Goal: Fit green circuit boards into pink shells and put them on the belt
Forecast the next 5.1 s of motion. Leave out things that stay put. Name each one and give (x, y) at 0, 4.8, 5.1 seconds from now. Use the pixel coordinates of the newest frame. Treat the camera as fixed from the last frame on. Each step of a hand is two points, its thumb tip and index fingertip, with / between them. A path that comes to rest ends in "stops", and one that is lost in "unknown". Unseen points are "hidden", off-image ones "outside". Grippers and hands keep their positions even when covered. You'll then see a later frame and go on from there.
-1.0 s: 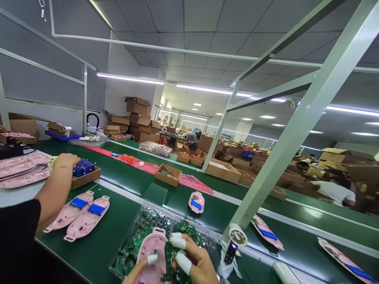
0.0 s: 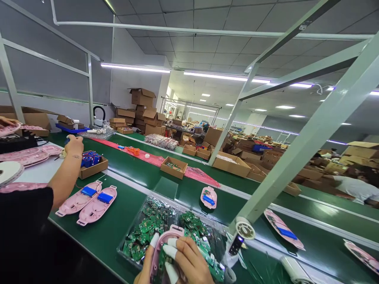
pink shell with blue battery: (166, 256) (139, 242) (132, 232)
green circuit board: (166, 259) (136, 244) (121, 225)
right hand: (172, 262)/(162, 247) (149, 250)/(145, 260) (149, 243)/(147, 221)

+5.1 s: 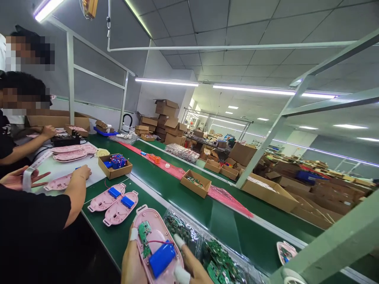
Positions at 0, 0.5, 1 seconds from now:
pink shell with blue battery: (156, 248) (201, 227) (227, 214)
pink shell with blue battery: (121, 208) (121, 208) (127, 214)
left hand: (145, 228)/(145, 224) (120, 226)/(120, 220) (117, 219)/(116, 217)

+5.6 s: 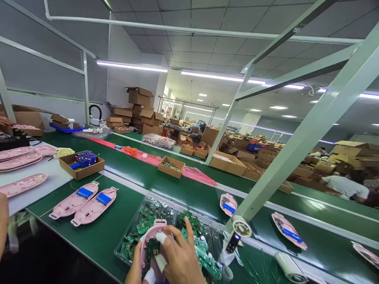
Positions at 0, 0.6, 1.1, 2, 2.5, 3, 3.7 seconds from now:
pink shell with blue battery: (155, 251) (155, 252) (155, 255) (158, 261) (154, 257) (147, 259) (148, 261)
green circuit board: (153, 250) (153, 252) (152, 258) (153, 262) (150, 257) (140, 250) (140, 253)
right hand: (169, 251)/(157, 242) (171, 254)/(161, 238) (169, 266)/(160, 245) (172, 275)/(165, 241) (167, 279)/(161, 236) (173, 266)/(158, 257) (166, 275)/(148, 256)

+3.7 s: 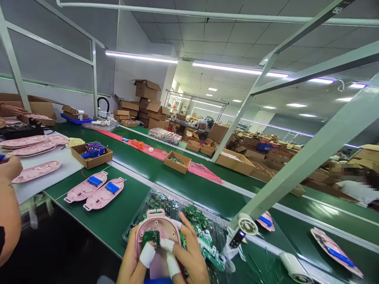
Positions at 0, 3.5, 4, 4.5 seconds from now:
pink shell with blue battery: (158, 248) (138, 235) (182, 181) hidden
green circuit board: (150, 240) (129, 230) (176, 176) hidden
left hand: (150, 235)/(149, 221) (132, 194)/(139, 196) (119, 231)/(114, 227) unknown
right hand: (175, 261)/(158, 243) (160, 236)/(157, 226) (186, 189)/(187, 189) unknown

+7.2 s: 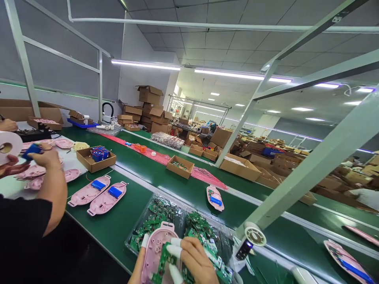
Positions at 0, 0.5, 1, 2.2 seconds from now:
pink shell with blue battery: hidden (162, 256) (162, 255) (150, 258)
green circuit board: (166, 261) (160, 258) (160, 253) (142, 243)
right hand: (179, 259)/(169, 247) (171, 257)/(166, 248) (182, 254)/(167, 245) (164, 271)/(160, 254)

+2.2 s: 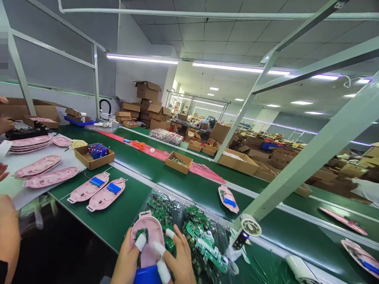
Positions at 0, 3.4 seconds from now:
pink shell with blue battery: (148, 249) (196, 183)
left hand: (144, 230)/(143, 226) (103, 201)/(101, 199)
right hand: (162, 261)/(158, 245) (197, 180)/(196, 181)

